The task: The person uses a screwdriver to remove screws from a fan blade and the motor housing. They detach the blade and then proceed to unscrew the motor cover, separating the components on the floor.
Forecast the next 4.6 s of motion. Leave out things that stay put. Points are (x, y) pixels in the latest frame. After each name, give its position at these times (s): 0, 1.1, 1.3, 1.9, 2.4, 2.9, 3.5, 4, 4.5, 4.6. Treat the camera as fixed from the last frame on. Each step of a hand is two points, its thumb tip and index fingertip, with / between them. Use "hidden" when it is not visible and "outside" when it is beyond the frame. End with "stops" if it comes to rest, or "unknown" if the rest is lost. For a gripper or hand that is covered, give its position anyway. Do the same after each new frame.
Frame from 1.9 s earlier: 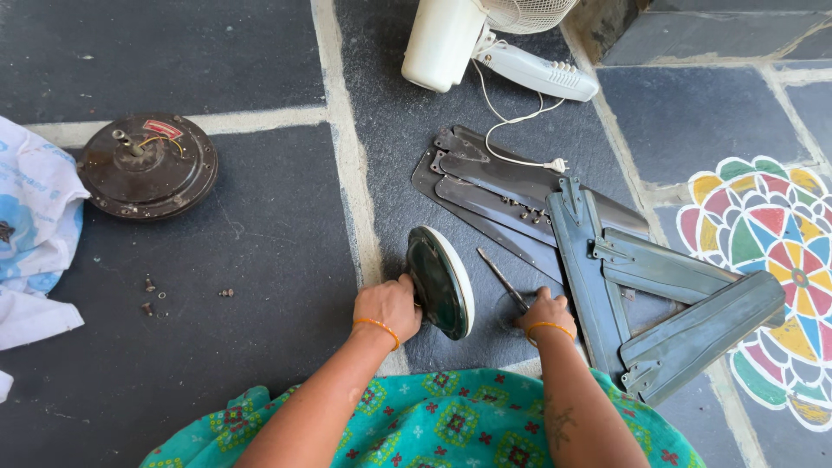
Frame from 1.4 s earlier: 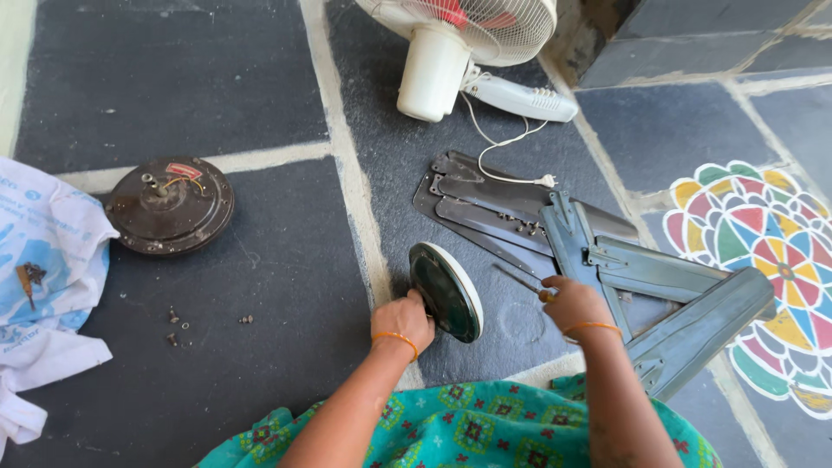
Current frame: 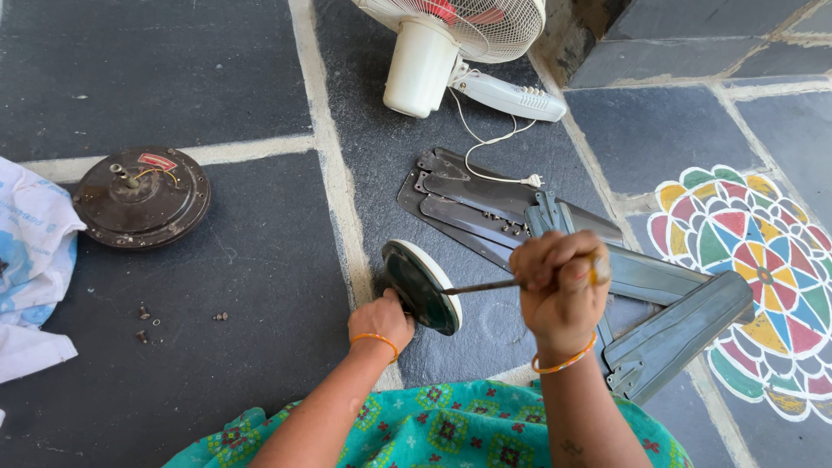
yellow-handled screwdriver: (523, 281) (504, 291) (537, 287) (548, 283) (530, 280) (535, 280) (540, 282) (540, 284) (573, 271) (593, 273)
right hand: (584, 278)/(556, 269) (502, 259)/(509, 274) (558, 255)/(562, 277) (598, 281)/(587, 290) (584, 266)/(575, 278) (579, 267)/(572, 279) (590, 273)/(583, 286) (585, 281)/(580, 292) (638, 255)/(617, 276) (670, 250)/(643, 274)

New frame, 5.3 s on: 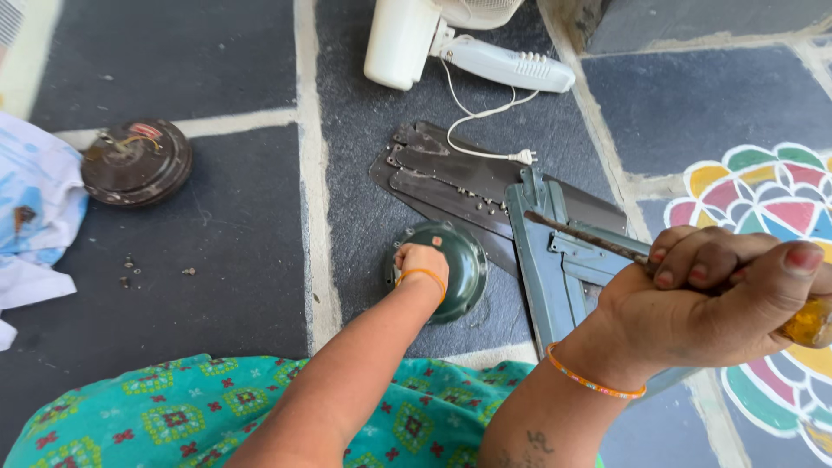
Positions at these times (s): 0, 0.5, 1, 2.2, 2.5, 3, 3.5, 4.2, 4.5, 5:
dark green fan motor housing: (441, 270) (396, 300) (366, 290) (358, 274) stops
yellow-handled screwdriver: (663, 265) (693, 276) (593, 244) (461, 301) (442, 309) stops
small thin brown tool: (18, 221) (18, 221) (18, 221) (18, 221) (18, 221) (18, 221) (18, 221) (5, 206) outside (183, 237)
left hand: (428, 274)/(420, 276) (378, 292)/(376, 286) (353, 288)/(343, 285) (261, 333)/(265, 299) (276, 321)/(278, 291) (273, 308)/(272, 280) (148, 217)/(144, 200) (45, 224)/(22, 222) outside (217, 321)/(222, 319)
right hand: (802, 256)/(725, 291) outside/(773, 302) (654, 190)/(636, 211) (400, 333)/(405, 322) (394, 336)/(399, 332) (349, 350)/(365, 347) (311, 385)/(335, 380) (302, 382)/(329, 377) (289, 394)/(323, 386) (314, 350)/(333, 306)

